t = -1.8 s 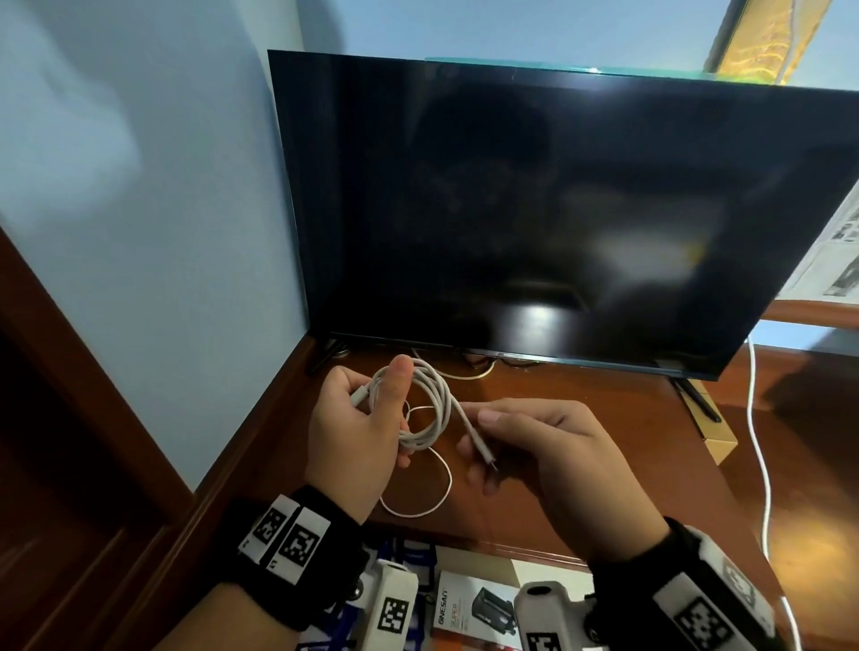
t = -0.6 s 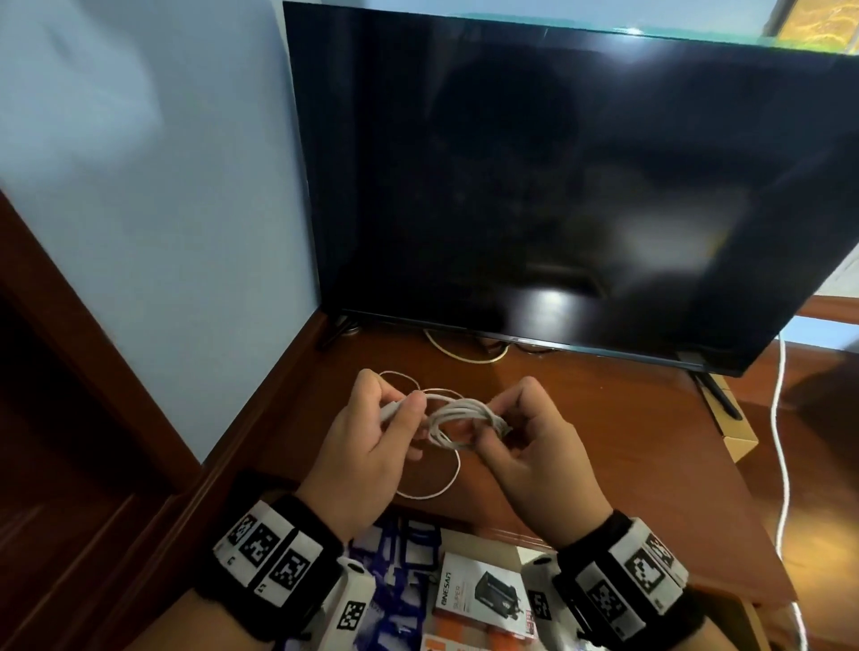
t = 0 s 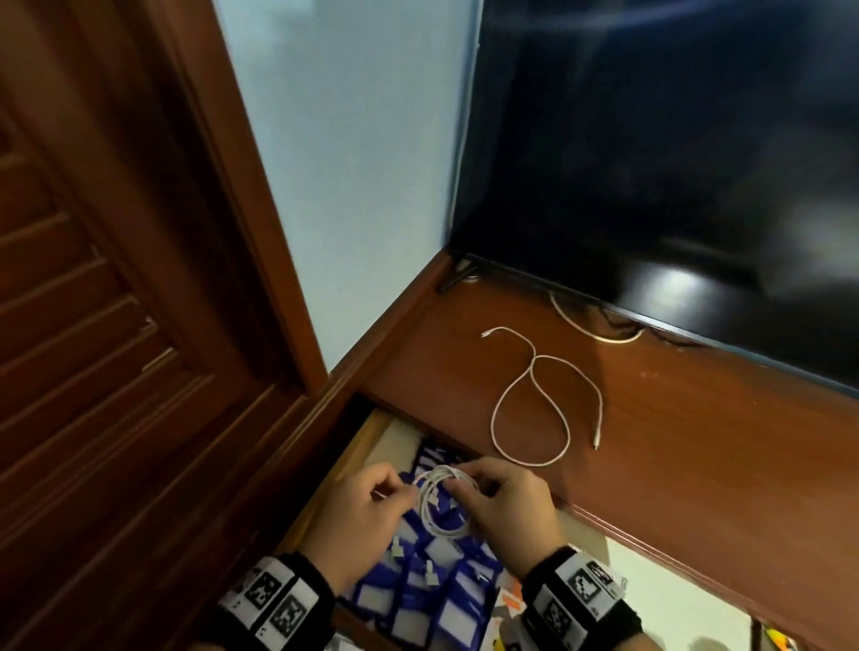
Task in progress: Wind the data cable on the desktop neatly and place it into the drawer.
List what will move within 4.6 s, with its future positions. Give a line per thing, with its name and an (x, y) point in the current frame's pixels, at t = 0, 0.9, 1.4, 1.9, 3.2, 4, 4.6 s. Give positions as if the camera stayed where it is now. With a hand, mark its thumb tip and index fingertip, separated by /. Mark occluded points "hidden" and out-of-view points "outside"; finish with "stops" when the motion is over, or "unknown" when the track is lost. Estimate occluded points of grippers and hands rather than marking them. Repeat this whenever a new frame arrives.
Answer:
white data cable: (444, 499) (409, 470) (378, 487) (362, 485) hidden hidden hidden
white data cable: (540, 389) (540, 389) (540, 389) (540, 389) (540, 389) (630, 324) (743, 276)
left hand: (416, 486)/(397, 506) (403, 468)/(400, 446) (355, 488)/(376, 483) (339, 501)/(350, 495) (388, 410)/(398, 404) (600, 298)/(597, 311) (813, 276)/(731, 318)
right hand: (450, 479)/(452, 479) (417, 453)/(416, 457) (390, 471)/(390, 483) (370, 468)/(368, 474) (416, 443)/(421, 447) (704, 351)/(706, 376) outside

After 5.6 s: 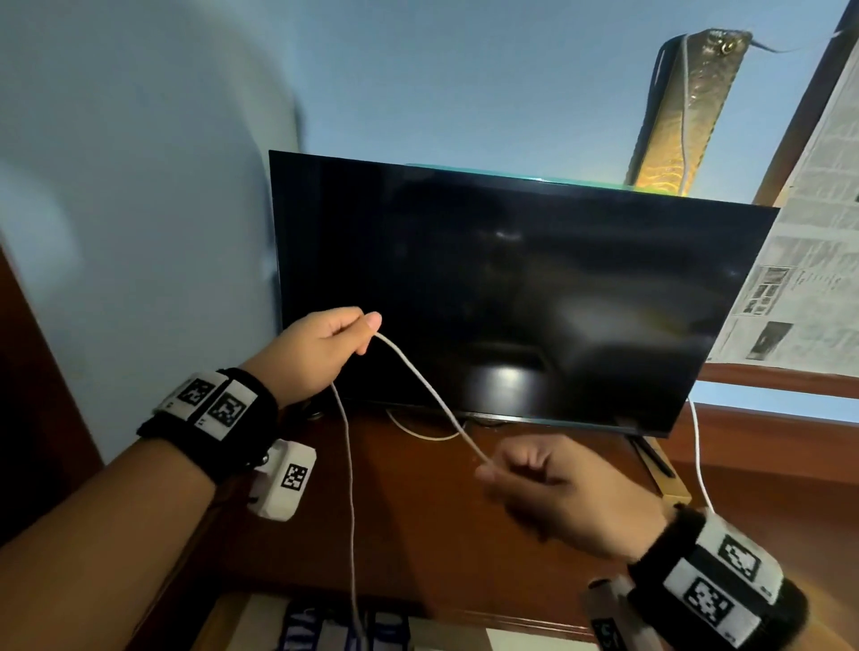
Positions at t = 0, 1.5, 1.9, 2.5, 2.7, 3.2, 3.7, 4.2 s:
white data cable: (389, 344) (444, 403) (493, 411) (463, 365) (506, 370) (448, 439) (456, 440) (450, 449)
left hand: (379, 309)/(360, 352) (435, 349)/(395, 403) (453, 466)/(432, 523) (416, 391)/(390, 441) (450, 458)/(419, 514) (424, 380)/(400, 426) (429, 440)/(441, 435) (432, 452)/(429, 454)
right hand: (478, 473)/(507, 506) (469, 411)/(476, 450) (549, 301)/(529, 334) (504, 330)/(468, 376) (502, 332)/(495, 353) (464, 399)/(449, 449) (476, 406)/(464, 434) (472, 417)/(464, 449)

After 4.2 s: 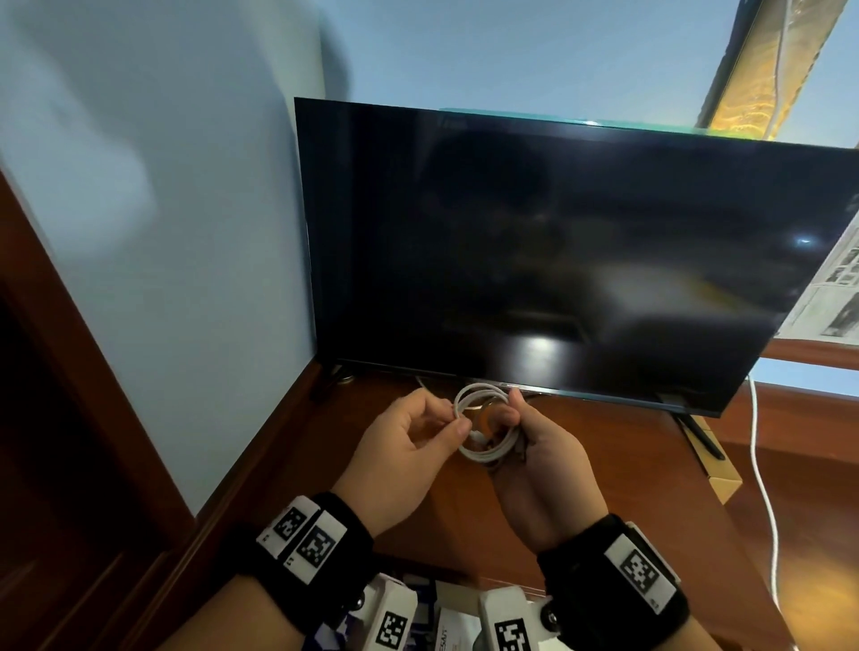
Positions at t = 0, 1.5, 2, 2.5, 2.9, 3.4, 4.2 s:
white data cable: (485, 421) (473, 419) (411, 471) (287, 597) (242, 597) (282, 564) (340, 543)
left hand: (466, 424)/(462, 426) (426, 442)/(444, 453) (400, 465)/(401, 466) (275, 598)/(272, 607) (221, 587)/(232, 580) (268, 547)/(278, 553) (320, 528)/(332, 522)
right hand: (511, 389)/(501, 423) (506, 401)/(487, 436) (429, 463)/(426, 476) (302, 581)/(311, 604) (286, 589)/(275, 611) (302, 587)/(314, 573) (370, 550)/(375, 544)

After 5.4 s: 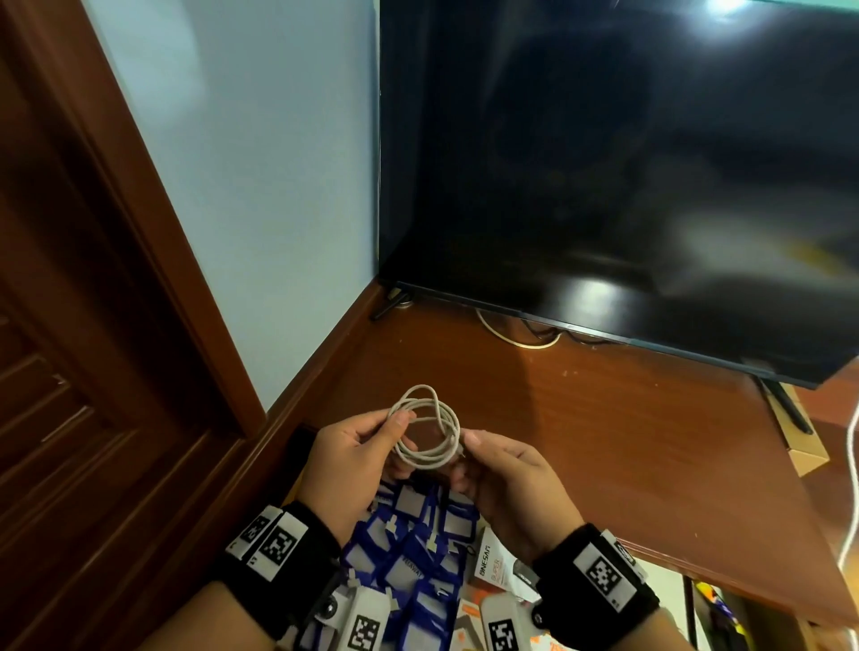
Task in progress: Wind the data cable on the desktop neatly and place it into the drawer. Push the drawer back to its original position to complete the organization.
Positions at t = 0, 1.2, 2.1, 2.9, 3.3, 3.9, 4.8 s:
white data cable: (425, 428) (436, 488) (347, 505) (328, 503) (330, 500) (330, 500) hidden
wooden drawer: (494, 577) (494, 577) (494, 577) (494, 577) (424, 533) (526, 620) (538, 539)
left hand: (404, 412)/(420, 411) (349, 493)/(364, 486) (348, 485)/(337, 498) (287, 527)/(295, 521) (325, 649)/(318, 606) outside/(335, 645) (393, 534)/(365, 476)
right hand: (463, 440)/(438, 440) (481, 464)/(467, 467) (352, 485)/(356, 490) (337, 490)/(341, 489) (365, 527)/(365, 509) outside (613, 632)/(663, 618)

